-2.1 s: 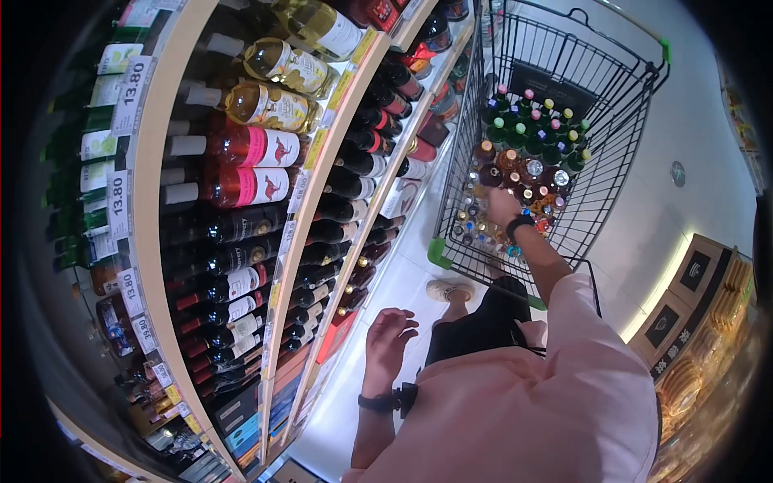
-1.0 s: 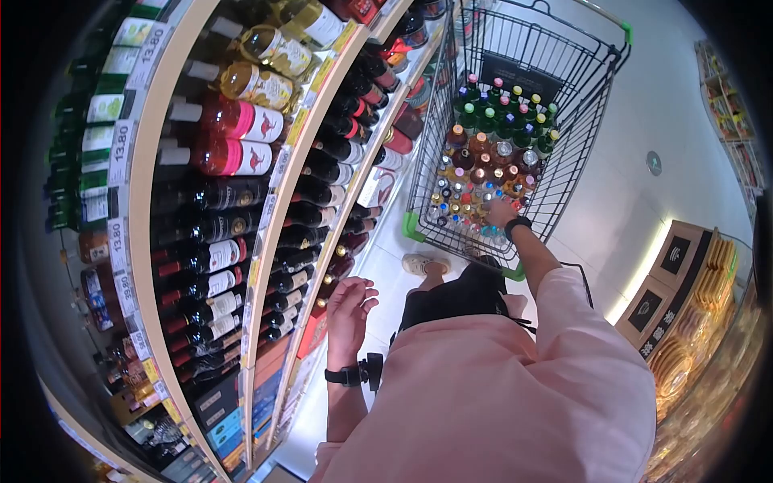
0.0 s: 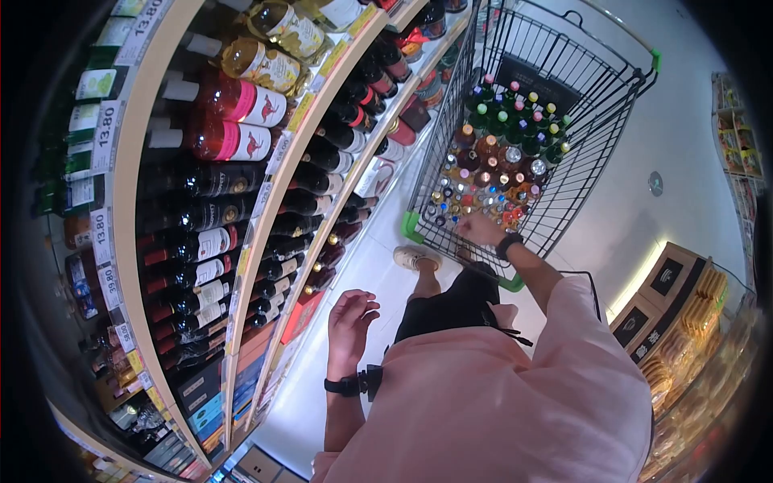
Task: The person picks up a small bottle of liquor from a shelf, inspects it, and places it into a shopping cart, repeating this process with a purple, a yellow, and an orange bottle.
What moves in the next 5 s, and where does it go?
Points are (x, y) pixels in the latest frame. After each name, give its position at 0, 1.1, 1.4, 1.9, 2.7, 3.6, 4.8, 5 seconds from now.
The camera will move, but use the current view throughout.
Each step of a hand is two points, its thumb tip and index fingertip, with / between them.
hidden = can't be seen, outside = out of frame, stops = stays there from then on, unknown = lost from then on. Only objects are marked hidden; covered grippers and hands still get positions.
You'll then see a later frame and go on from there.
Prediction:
wire shopping cart with green corners: (517, 142) (517, 108) (525, 100) (534, 90) (538, 100) stops
left hand: (362, 300)/(364, 293) (370, 284)/(373, 275) (371, 290)/(374, 280) (366, 292)/(368, 282) (298, 315)/(290, 303) (206, 354)/(209, 355) (187, 376)/(190, 375) (174, 368)/(182, 371)
right hand: (461, 229)/(460, 229) (450, 231)/(446, 223) (464, 220)/(463, 208) (476, 206)/(482, 199) (331, 126)/(341, 130) unknown

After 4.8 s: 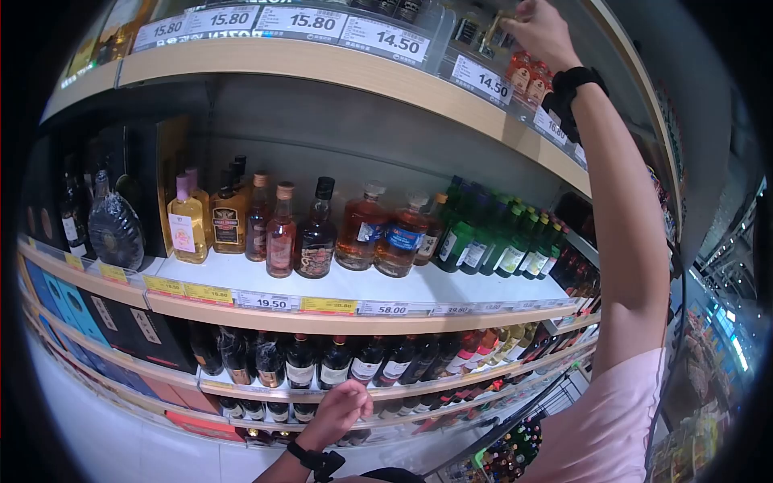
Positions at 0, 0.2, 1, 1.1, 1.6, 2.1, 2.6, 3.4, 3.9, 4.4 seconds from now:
small yellow liquor bottle with black label: (494, 36) (575, 52) (434, 373) (437, 377) (467, 400) (519, 411) (551, 417) (560, 422) (561, 448) (535, 469)
left hand: (363, 396)/(365, 400) (366, 379)/(373, 390) (432, 393)/(425, 364) (435, 396)/(426, 366) (460, 412)/(463, 396) (511, 413)/(513, 411) (545, 415)/(545, 416) (549, 420)/(555, 428) (530, 437)/(528, 433) (528, 430)/(527, 430)
right hand: (504, 21)/(519, 11) (585, 51)/(601, 39) (457, 370)/(463, 341) (462, 367)/(462, 345) (481, 384)/(486, 372) (537, 394)/(533, 389) (567, 399)/(563, 398) (575, 408)/(569, 404) (567, 446)/(568, 446) (539, 466)/(540, 467)

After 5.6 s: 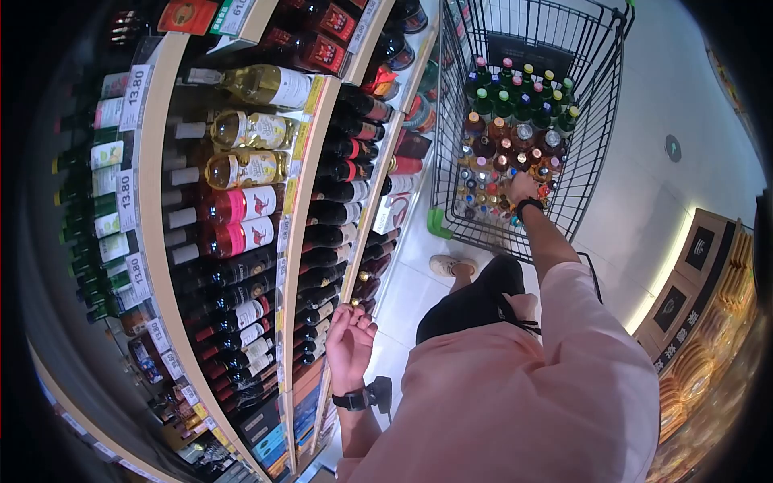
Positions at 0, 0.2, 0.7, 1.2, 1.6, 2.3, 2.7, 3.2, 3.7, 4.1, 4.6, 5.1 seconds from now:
wire shopping cart with green corners: (522, 127) (522, 127) (522, 127) (522, 127) (522, 127) (522, 127) (522, 127) (504, 117) (460, 199) outside stops
left hand: (345, 313)/(347, 310) (347, 308)/(348, 307) (357, 304)/(357, 302) (367, 298)/(368, 297) (373, 293)/(375, 292) (369, 296)/(371, 294) (363, 299)/(363, 294) (341, 330)/(343, 324) (298, 377)/(298, 375) (287, 396)/(288, 396) (279, 405)/(278, 406) (278, 407)/(277, 406)
right hand: (507, 182)/(517, 182) (508, 181)/(514, 181) (506, 175)/(512, 176) (505, 182)/(505, 180) (501, 179)/(504, 178) (509, 190)/(510, 176) (484, 226)/(487, 225) (480, 243)/(478, 240) (474, 234)/(481, 215) (351, 207)/(367, 209) unknown

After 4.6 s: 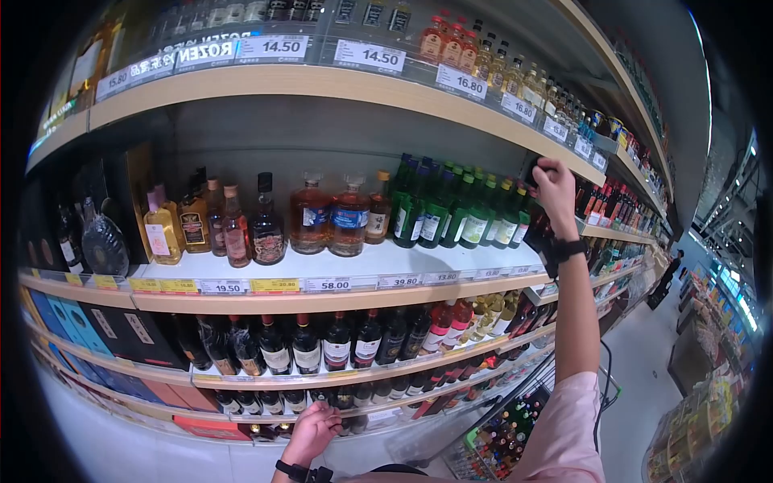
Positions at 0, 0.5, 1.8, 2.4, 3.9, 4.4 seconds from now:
small orange liquor bottle with red cap: (469, 52) (468, 50) (497, 34) (439, 376) (549, 422) (549, 425)
left hand: (329, 410)/(325, 409) (323, 409)/(321, 407) (319, 404)/(319, 400) (387, 387)/(398, 386) (562, 428)/(558, 419) (553, 426)/(562, 430)
right hand: (536, 168)/(538, 166) (446, 35)/(453, 19) (527, 12)/(532, 14) (459, 360)/(458, 354) (573, 403)/(566, 402) (576, 407)/(568, 406)

